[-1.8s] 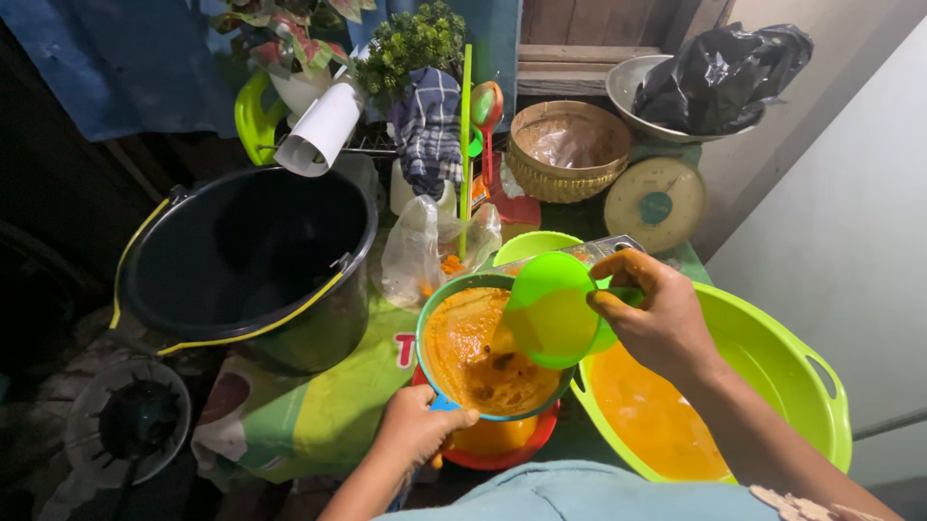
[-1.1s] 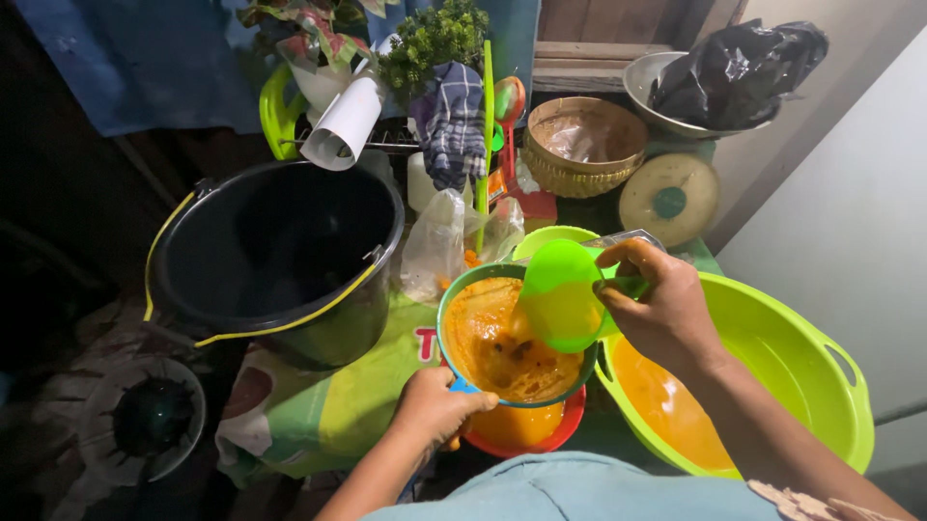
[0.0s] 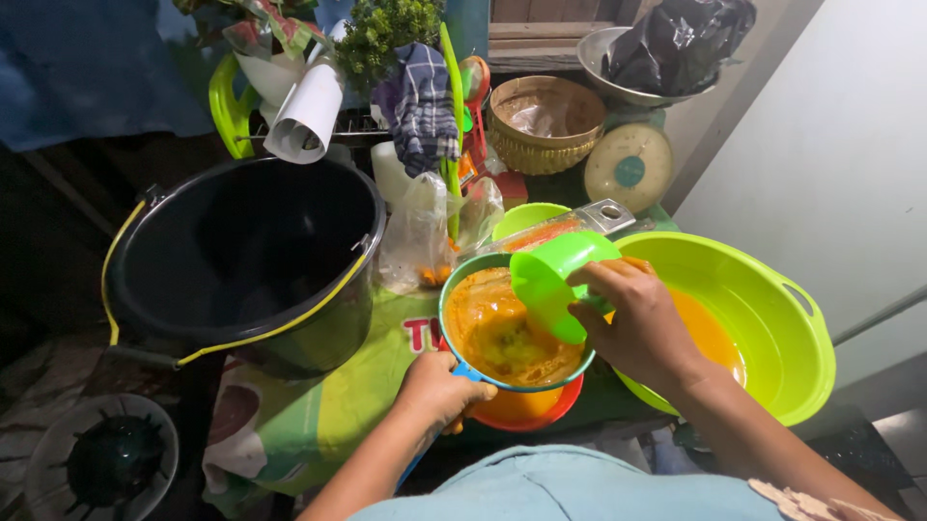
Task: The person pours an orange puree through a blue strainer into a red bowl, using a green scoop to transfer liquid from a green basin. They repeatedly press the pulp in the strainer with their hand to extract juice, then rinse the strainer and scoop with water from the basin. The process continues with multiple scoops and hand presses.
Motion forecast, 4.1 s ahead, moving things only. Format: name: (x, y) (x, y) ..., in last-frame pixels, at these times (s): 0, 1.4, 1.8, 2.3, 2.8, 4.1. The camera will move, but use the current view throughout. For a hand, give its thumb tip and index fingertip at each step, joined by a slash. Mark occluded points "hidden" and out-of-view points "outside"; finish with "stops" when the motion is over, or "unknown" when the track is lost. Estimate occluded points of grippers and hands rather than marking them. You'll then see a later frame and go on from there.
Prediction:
blue-handled strainer: (517, 321) (530, 326) (524, 332) (523, 338) stops
green plastic scoop: (561, 284) (695, 332) (657, 347) (665, 307) (627, 265) (589, 274)
left hand: (491, 392)/(476, 385) (521, 399)/(506, 401) (515, 402)/(501, 405) (514, 409)/(499, 413) (512, 410)/(497, 414) (519, 410)/(504, 411)
right hand: (572, 311)/(573, 285) (703, 353)/(719, 343) (677, 365)/(686, 356) (713, 323)/(708, 327) (679, 287)/(673, 283) (623, 330)/(627, 311)

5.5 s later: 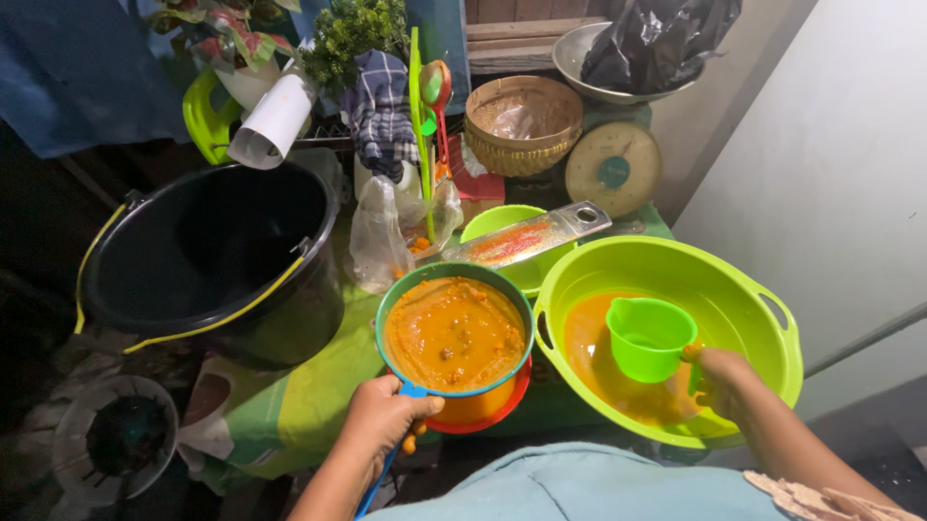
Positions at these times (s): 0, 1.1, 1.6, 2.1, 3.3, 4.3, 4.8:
left hand: (438, 403)/(427, 405) (442, 400)/(429, 402) (437, 399)/(424, 400) (432, 395)/(420, 393) stops
right hand: (688, 350)/(681, 357) (457, 363)/(461, 328) (446, 332)/(443, 309) (463, 350)/(452, 347) (462, 349)/(451, 347) (459, 303)/(449, 305) (434, 326)/(474, 312)

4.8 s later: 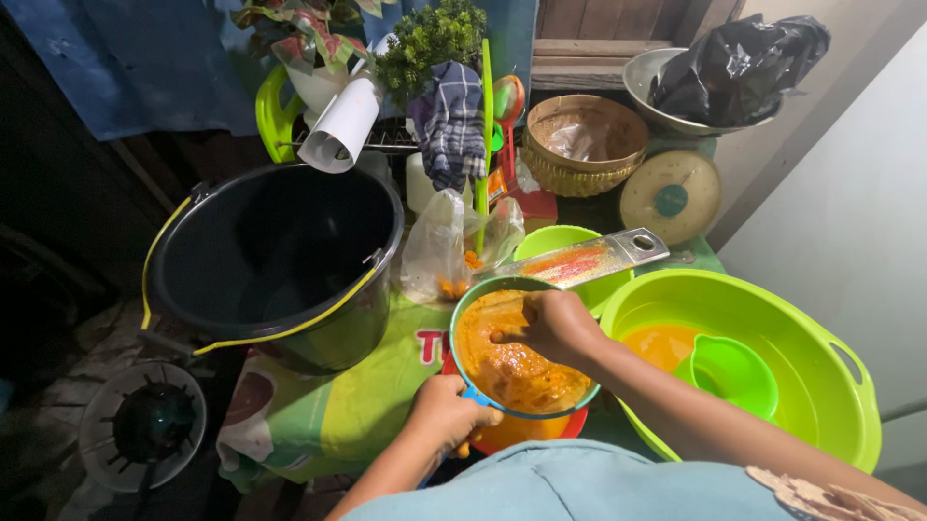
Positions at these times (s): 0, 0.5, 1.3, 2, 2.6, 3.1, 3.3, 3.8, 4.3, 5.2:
blue-handled strainer: (524, 347) (525, 347) (515, 337) (503, 332) (497, 332) (507, 334) (515, 337) (526, 340) (617, 322) (731, 372)
left hand: (497, 417)/(483, 411) (496, 418)/(484, 413) (490, 406)/(476, 403) (474, 398)/(464, 394) (467, 397)/(461, 394) (478, 399)/(468, 397) (484, 400)/(473, 398) (497, 405)/(484, 401) (584, 394)/(577, 389) (661, 430)/(636, 412)
right hand: (500, 342)/(540, 331) (492, 326)/(525, 347) (499, 333)/(507, 316) (511, 294)/(504, 293) (499, 280)/(494, 278) (528, 327)/(521, 318) (531, 335)/(518, 325) (553, 350)/(543, 333) (680, 345)/(697, 338) (777, 362)/(795, 343)

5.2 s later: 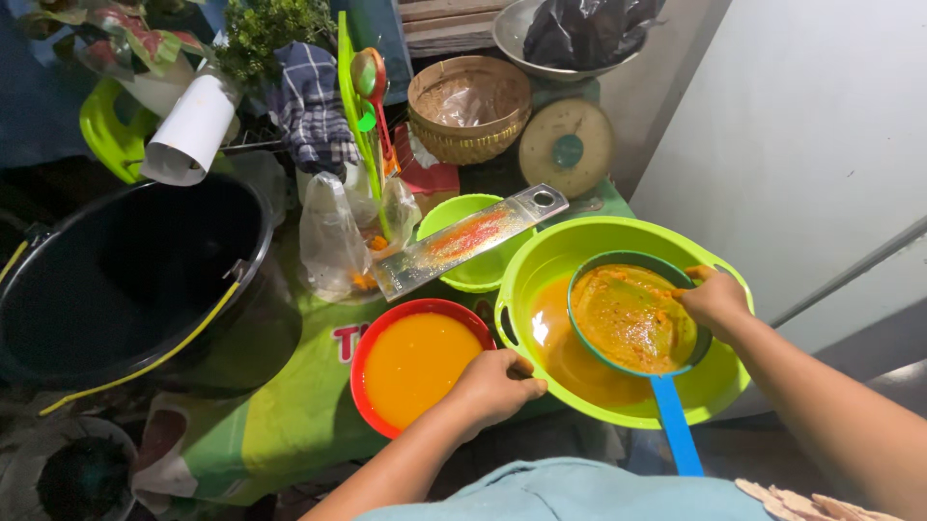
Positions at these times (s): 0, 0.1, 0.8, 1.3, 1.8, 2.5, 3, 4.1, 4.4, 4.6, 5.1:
flat metal grater: (468, 240) (468, 240) (460, 242) (478, 250) (470, 244) (278, 276) (84, 332) (91, 295) (93, 295) (89, 300) (111, 309)
left hand: (544, 387)/(527, 373) (534, 383)/(524, 372) (402, 298)/(397, 294) (404, 284)/(399, 293) (404, 292)/(406, 282) (232, 395)/(225, 379) (107, 450)/(81, 435) (156, 355)/(133, 358) (164, 359)/(149, 364) (154, 358)/(144, 368) (285, 335)/(276, 340)
right hand: (672, 297)/(689, 275) (670, 290)/(688, 265) (534, 321)/(532, 314) (531, 308)/(529, 306) (519, 294)/(517, 291) (325, 269)/(312, 269) (157, 295)/(145, 297) (143, 261)/(143, 269) (149, 259)/(147, 266) (156, 253)/(150, 259) (295, 269)/(289, 264)

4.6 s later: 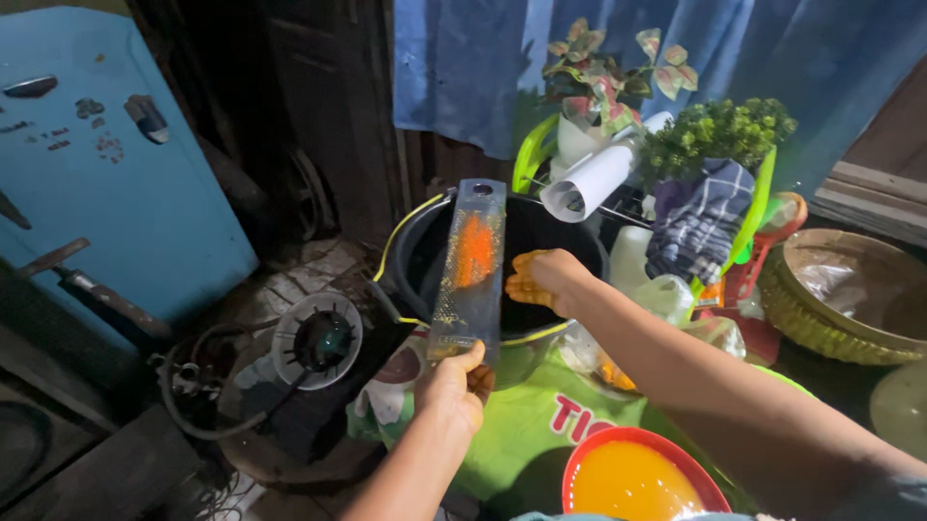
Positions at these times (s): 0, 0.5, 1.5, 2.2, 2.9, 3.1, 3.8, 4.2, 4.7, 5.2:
flat metal grater: (469, 272) (487, 289) stops
red bowl: (642, 486) (642, 486) outside (612, 498) (581, 468) (595, 472) (665, 499) stops
left hand: (480, 344)/(465, 344) (598, 411)/(581, 405) (572, 472)/(582, 461) (533, 460)/(539, 452) (502, 442)/(509, 435) (529, 441)/(524, 401) outside outside outside outside
right hand: (523, 264)/(512, 263) (645, 361)/(634, 350) outside outside outside/(652, 508) (742, 511)/(739, 495) outside outside outside outside

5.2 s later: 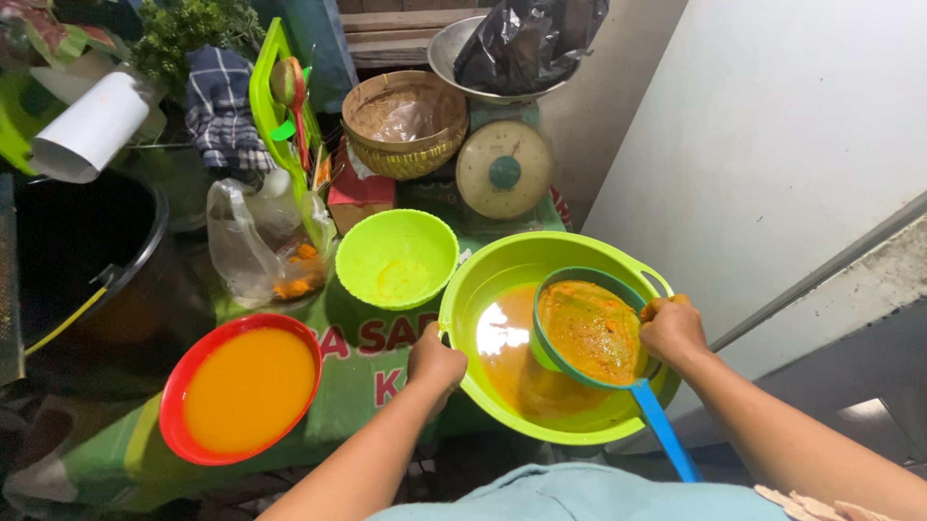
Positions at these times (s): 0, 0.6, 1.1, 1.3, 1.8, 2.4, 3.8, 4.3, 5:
blue-handled strainer: (595, 329) (596, 343) (591, 335) (586, 343) (573, 339) (573, 339) (603, 329) (589, 331) (584, 304)
small green bowl: (397, 259) (406, 267) (397, 294) (396, 309) (381, 338) (378, 331) (384, 331) (381, 341) (389, 346)
left hand: (455, 356)/(444, 329) (398, 307)/(393, 306) (390, 341)/(380, 342) (392, 360)/(388, 353) (372, 391)/(370, 385) (388, 388)/(365, 399) (516, 362)/(501, 347) (403, 411)/(408, 409) (519, 352)/(507, 347)
right hand: (652, 324)/(646, 316) (645, 338)/(654, 321) (620, 344)/(644, 314) (600, 337)/(615, 303) (458, 353)/(473, 293) (503, 341)/(525, 292) (579, 432)/(575, 404) (617, 364)/(639, 321) (634, 333)/(641, 327)

